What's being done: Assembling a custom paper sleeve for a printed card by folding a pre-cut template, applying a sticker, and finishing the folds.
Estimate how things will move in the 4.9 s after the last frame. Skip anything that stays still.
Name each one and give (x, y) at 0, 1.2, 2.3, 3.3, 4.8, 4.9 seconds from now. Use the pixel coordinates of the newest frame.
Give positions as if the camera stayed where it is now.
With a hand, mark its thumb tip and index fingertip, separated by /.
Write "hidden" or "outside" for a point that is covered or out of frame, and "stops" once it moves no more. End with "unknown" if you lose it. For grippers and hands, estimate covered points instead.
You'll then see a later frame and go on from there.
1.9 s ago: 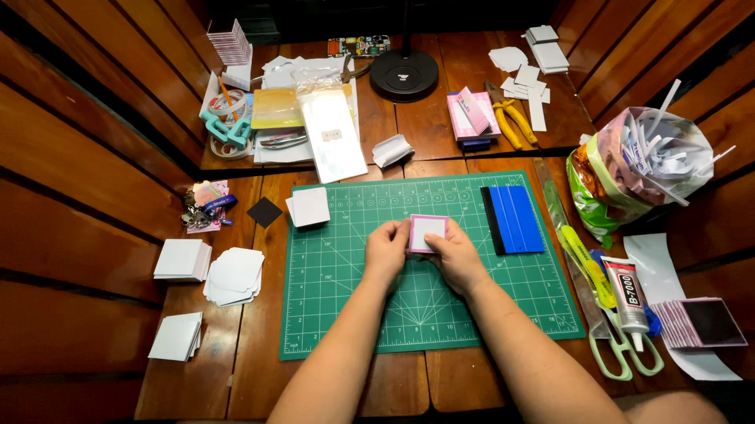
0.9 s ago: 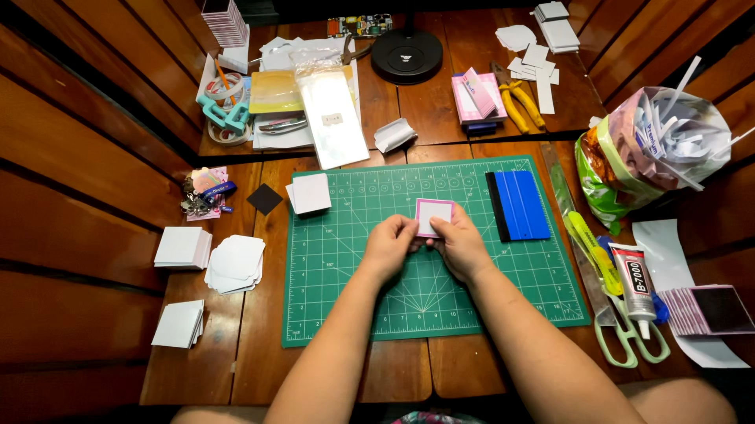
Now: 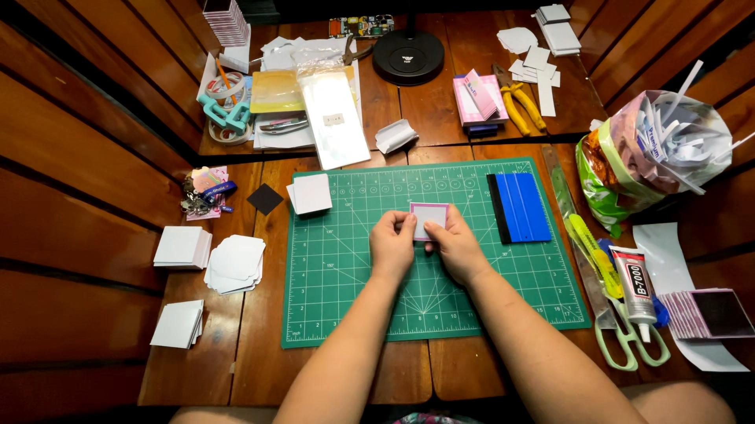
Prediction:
pink-bordered square printed card: (429, 221) (432, 223) (423, 220) (398, 227) (390, 223) (390, 225)
left hand: (413, 216)/(414, 217) (422, 237)/(418, 224) (405, 212)/(403, 225) (398, 214)/(384, 211) (383, 214)/(377, 214) (383, 215)/(376, 216)
right hand: (425, 223)/(429, 213) (427, 224)/(431, 213) (432, 221)/(440, 204) (417, 222)/(418, 213) (621, 351)/(640, 341) (623, 352)/(644, 340)

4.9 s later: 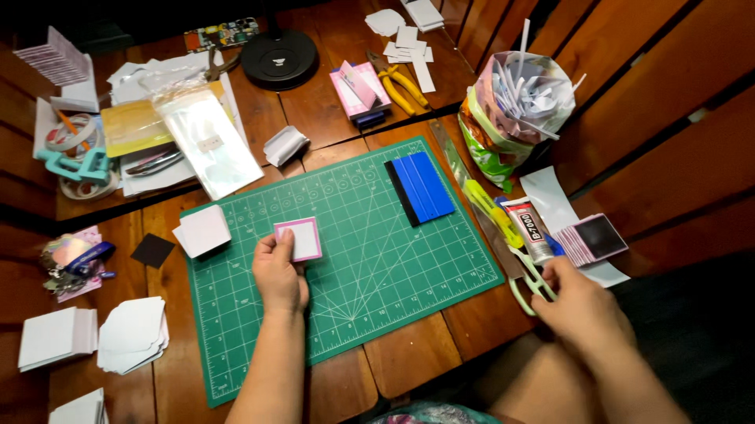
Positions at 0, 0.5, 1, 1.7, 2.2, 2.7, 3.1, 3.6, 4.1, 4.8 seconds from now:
pink-bordered square printed card: (298, 240) (299, 240) (297, 233) (304, 221) (301, 216) stops
scissors with pale green handles: (519, 259) (547, 287) (644, 304) (349, 234) (341, 232) (343, 232) (346, 232) stops
left hand: (287, 233)/(281, 235) (289, 231)/(283, 230) (294, 223)/(287, 217) (315, 219)/(306, 199) (303, 222)/(304, 202) (305, 223)/(306, 201) (305, 221)/(307, 200) (307, 221)/(306, 199) (306, 222)/(307, 201) (307, 223)/(311, 203)
right hand: (536, 297)/(550, 281) (598, 328)/(582, 296) (673, 273)/(619, 277) (368, 259)/(365, 221) (363, 253)/(362, 216) (364, 254)/(363, 217) (367, 254)/(364, 217) (368, 256)/(365, 218) (367, 259)/(364, 220) (370, 261)/(365, 224)

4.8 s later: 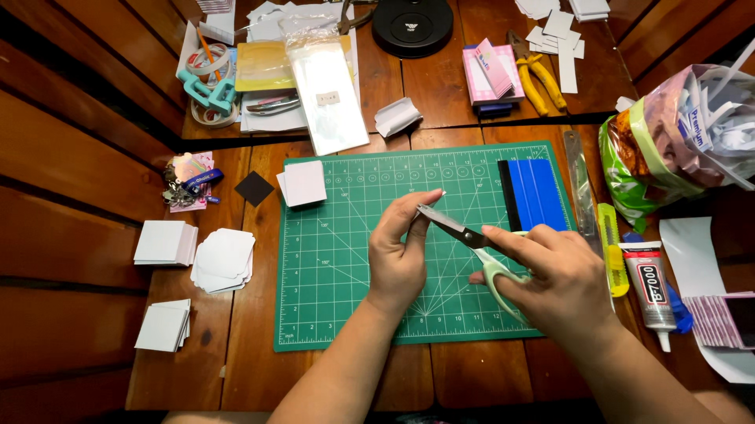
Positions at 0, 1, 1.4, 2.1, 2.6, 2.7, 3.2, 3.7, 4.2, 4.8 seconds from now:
pink-bordered square printed card: (427, 205) (458, 225) (461, 232) (457, 235) (459, 238) (460, 238) (458, 243) (451, 252) (454, 238) (463, 236)
scissors with pale green handles: (478, 243) (515, 211) (521, 223) (521, 224) (526, 221) (527, 221) (526, 218) (514, 220) (559, 204) (555, 200)
left hand: (424, 214)/(438, 194) (431, 217)/(431, 197) (436, 223)/(432, 209) (430, 225)/(420, 207) (439, 226)/(437, 211) (437, 226)/(431, 210) (431, 232)/(445, 205) (453, 227)/(456, 217) (433, 215)/(434, 213) (447, 216)/(450, 218)
right hand: (477, 272)/(485, 232) (473, 234)/(504, 189) (471, 241)/(510, 197) (467, 244)/(506, 201) (472, 242)/(506, 200) (472, 243)/(505, 200) (473, 245)/(505, 200) (469, 252)/(497, 199) (506, 228)/(537, 184) (506, 216)/(535, 180)

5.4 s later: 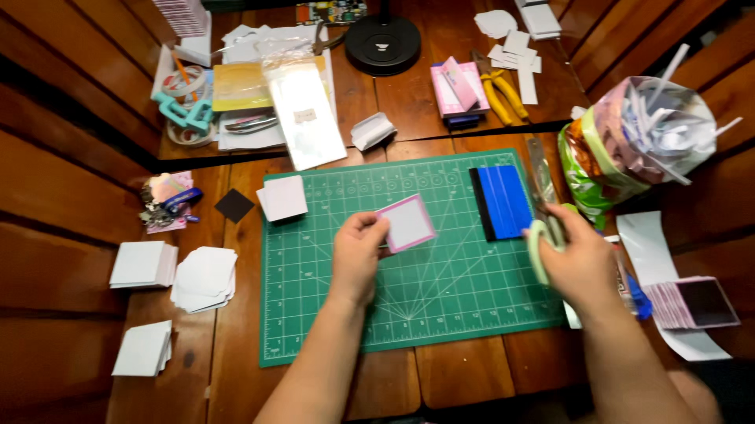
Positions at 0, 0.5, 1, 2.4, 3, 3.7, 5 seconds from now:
pink-bordered square printed card: (405, 224) (398, 229) (395, 230) (421, 237) (414, 239) (396, 218) (408, 236)
scissors with pale green handles: (546, 218) (614, 275) (574, 269) (569, 276) stops
left hand: (387, 219)/(385, 218) (385, 230)/(378, 226) (383, 228)/(375, 226) (429, 233)/(421, 230) (418, 233)/(404, 215) (400, 214)/(391, 206) (412, 235)/(405, 225)
right hand: (529, 234)/(543, 207) (606, 291)/(618, 273) (569, 287)/(586, 265) (440, 223)/(433, 210) (435, 223)/(439, 203) (436, 245)/(435, 234) (430, 238)/(430, 222)

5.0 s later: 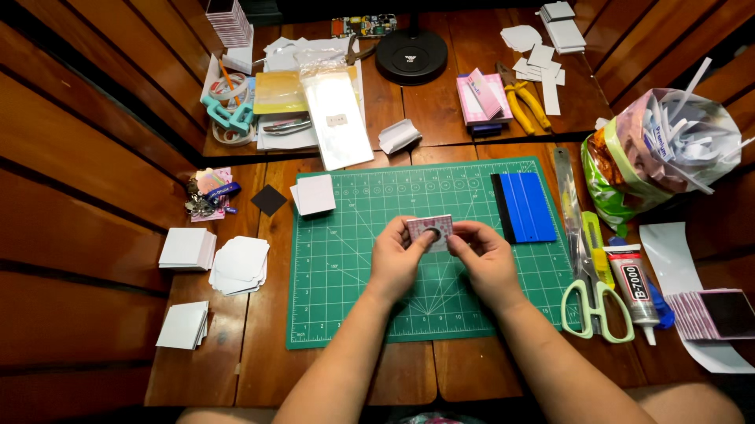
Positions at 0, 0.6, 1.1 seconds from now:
right hand: (450, 236)/(451, 221) (447, 226)/(448, 230) (463, 219)/(451, 229)

